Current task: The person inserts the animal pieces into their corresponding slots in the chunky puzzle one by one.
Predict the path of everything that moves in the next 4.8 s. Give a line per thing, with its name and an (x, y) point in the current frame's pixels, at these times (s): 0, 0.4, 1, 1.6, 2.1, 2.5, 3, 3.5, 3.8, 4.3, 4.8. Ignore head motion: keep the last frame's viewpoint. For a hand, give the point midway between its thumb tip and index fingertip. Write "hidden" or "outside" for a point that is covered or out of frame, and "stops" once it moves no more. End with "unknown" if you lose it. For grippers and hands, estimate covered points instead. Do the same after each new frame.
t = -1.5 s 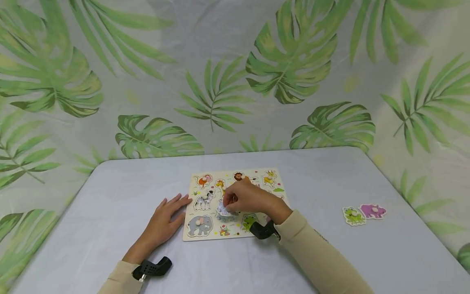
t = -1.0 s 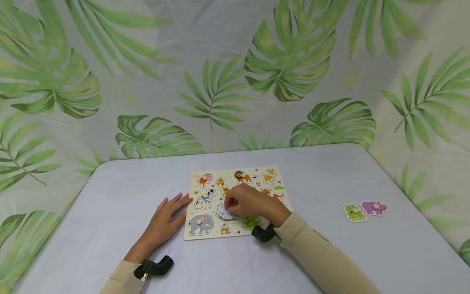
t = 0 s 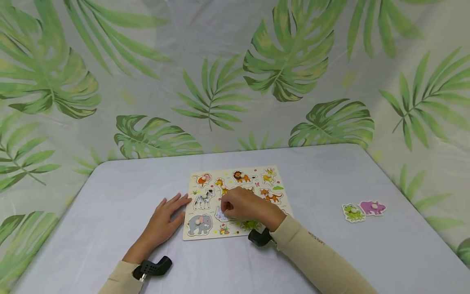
right hand: (228, 212) (227, 212) (228, 212) (228, 213) (229, 211) (241, 205) (270, 195) (295, 193) (304, 192) (316, 190) (323, 188)

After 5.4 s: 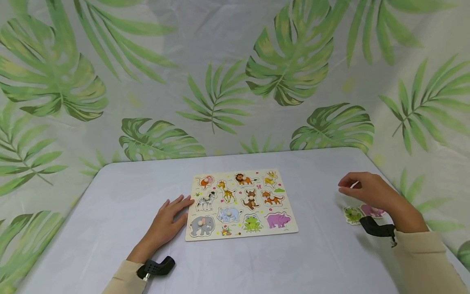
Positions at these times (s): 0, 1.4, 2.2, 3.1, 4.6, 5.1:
green frog puzzle piece: (353, 215) (355, 215) (354, 215) (340, 212) (285, 208) (268, 208)
right hand: (340, 188) (349, 212) (353, 213) (339, 210) (287, 204) (271, 206)

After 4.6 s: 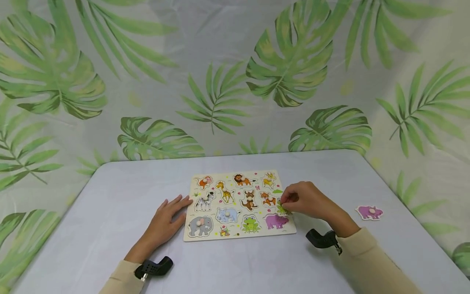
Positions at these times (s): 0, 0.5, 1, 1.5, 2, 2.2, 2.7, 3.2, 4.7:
green frog puzzle piece: (284, 208) (267, 209) (255, 213) (251, 221) stops
right hand: (285, 205) (269, 207) (257, 210) (253, 216) (252, 220) (252, 220) (252, 220) (252, 221) (327, 191)

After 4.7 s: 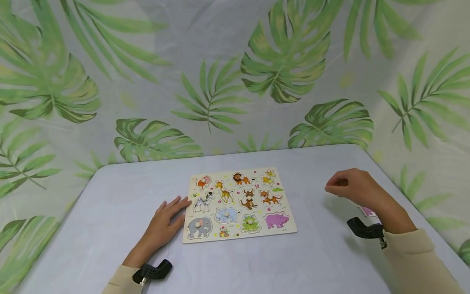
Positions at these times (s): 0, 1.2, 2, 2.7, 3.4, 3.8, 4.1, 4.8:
purple hippo puzzle piece: (368, 211) (368, 211) (368, 211) (368, 211) (370, 210) (370, 210) (369, 209) (348, 203)
right hand: (327, 189) (355, 191) (368, 194) (371, 204) (373, 207) (374, 208) (372, 206) (351, 202)

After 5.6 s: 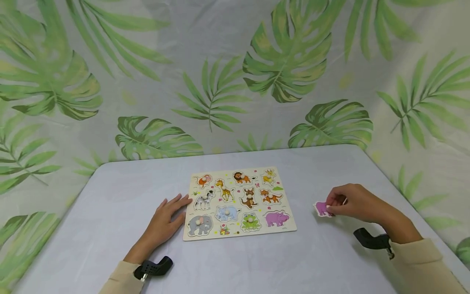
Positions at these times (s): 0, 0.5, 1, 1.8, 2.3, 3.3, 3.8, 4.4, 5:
purple hippo puzzle piece: (325, 209) (293, 202) (277, 213) (274, 217) stops
right hand: (329, 208) (298, 202) (281, 211) (279, 216) stops

